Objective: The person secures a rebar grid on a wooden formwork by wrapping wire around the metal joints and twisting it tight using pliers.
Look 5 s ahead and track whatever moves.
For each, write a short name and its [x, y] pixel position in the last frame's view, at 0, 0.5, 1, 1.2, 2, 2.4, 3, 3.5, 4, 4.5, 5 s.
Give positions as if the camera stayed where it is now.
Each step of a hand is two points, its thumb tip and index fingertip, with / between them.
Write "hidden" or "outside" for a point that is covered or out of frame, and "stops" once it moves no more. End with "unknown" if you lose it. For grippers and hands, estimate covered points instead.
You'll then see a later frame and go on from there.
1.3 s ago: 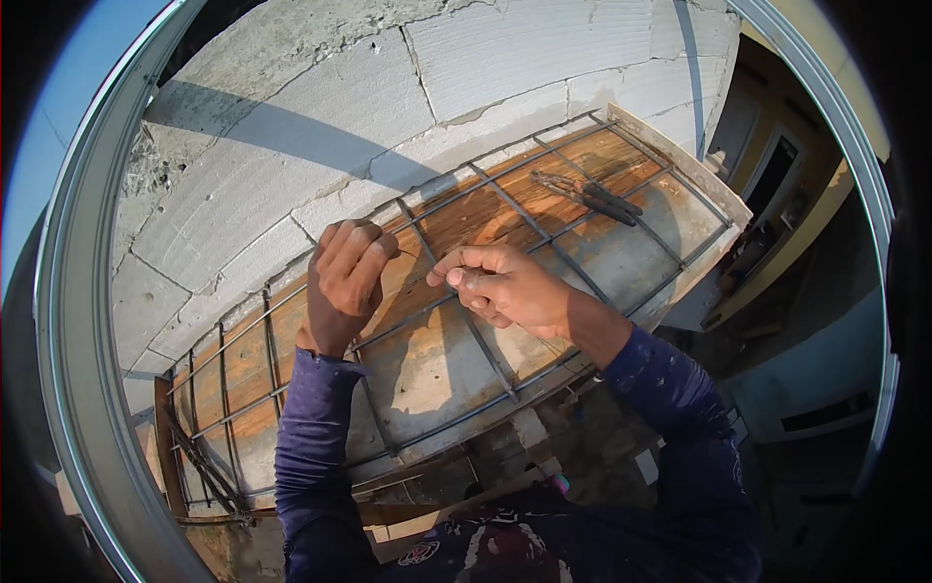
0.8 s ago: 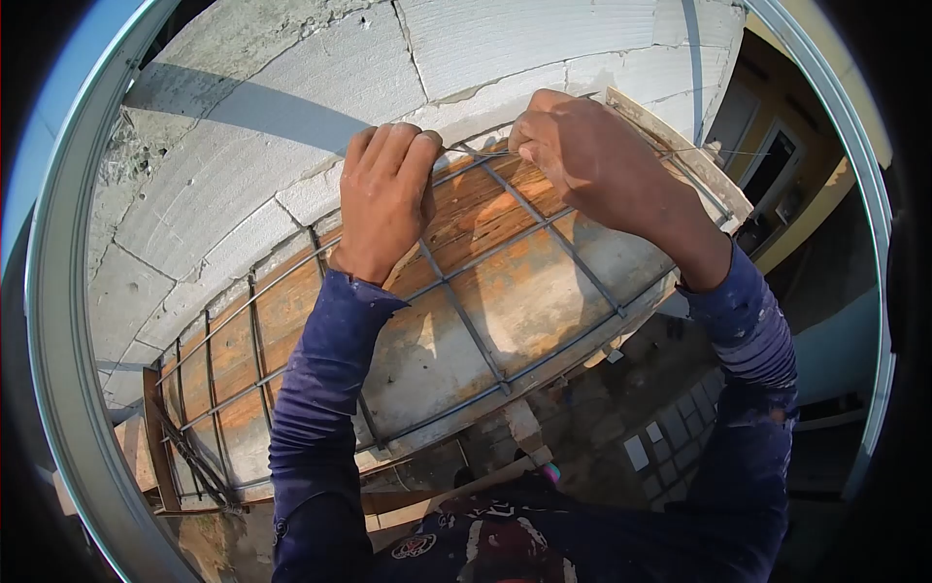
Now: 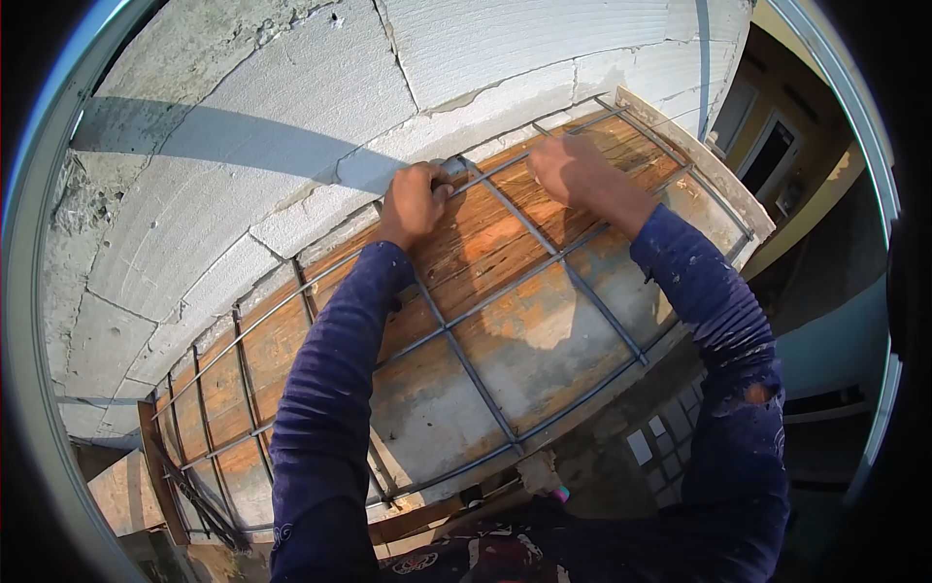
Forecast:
dark metal pliers: [614, 201] [614, 201] [614, 201] [614, 201] [614, 201] hidden hidden hidden [558, 169] [498, 128] [489, 127]
thin tie wire: [502, 157] [484, 175] [489, 175] [489, 176] [488, 168] [533, 100] [490, 172] [525, 121] [521, 123] [515, 118] [506, 111]
left hand: [443, 184]/[445, 179] [453, 182]/[458, 173] [463, 175]/[463, 172] [466, 175]/[465, 172] [479, 172]/[476, 170] [482, 179]/[474, 172] [480, 175]/[476, 163] [479, 173]/[477, 164] [480, 176]/[475, 160] stops
right hand: [548, 170]/[548, 167] [515, 178]/[512, 178] [514, 181]/[514, 181] [512, 180]/[514, 180] [501, 166]/[507, 160] [476, 160]/[478, 157] [508, 179]/[520, 171] [530, 199]/[519, 173] [616, 170]/[610, 154] [556, 109]/[549, 101] [545, 110]/[532, 102]

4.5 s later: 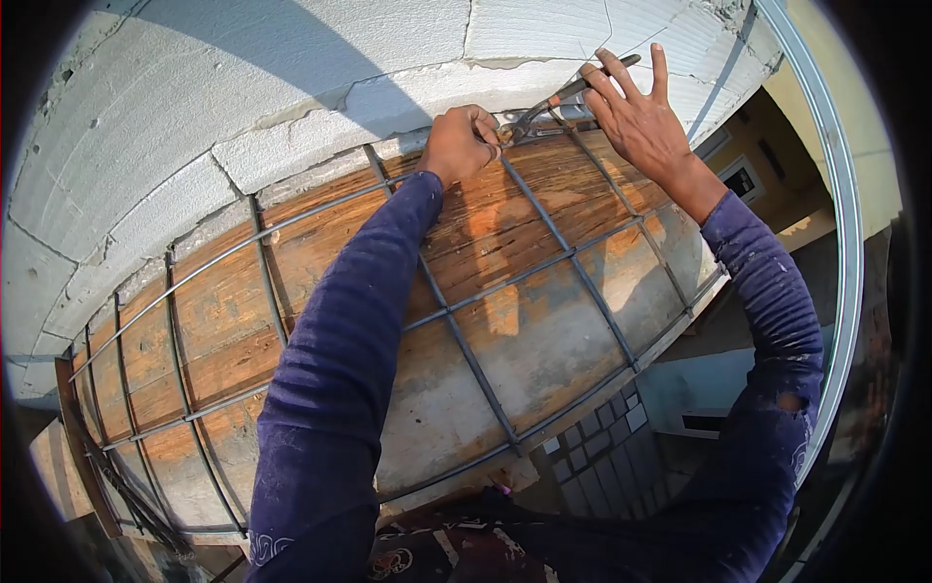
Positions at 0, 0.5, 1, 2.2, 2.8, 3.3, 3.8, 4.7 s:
dark metal pliers: [558, 106] [548, 101] [542, 111] [534, 133] [531, 137] [533, 131] [529, 127] [562, 277]
thin tie wire: [550, 99] [543, 90] [542, 87] [518, 147] [502, 141] [499, 121] [500, 117] [526, 167]
left hand: [495, 152]/[491, 131] [491, 151]/[490, 130] [495, 154]/[490, 132] [489, 147]/[491, 141] [492, 141]/[494, 134] [505, 134]/[502, 130] [492, 125]/[490, 142] [527, 163]/[532, 161]
right hand: [604, 107]/[598, 96] [591, 104]/[580, 91] [583, 87]/[575, 81] [575, 133]/[578, 116] [582, 118]/[584, 107] [586, 142]/[572, 104] [581, 129]/[580, 97] [556, 247]/[558, 210]

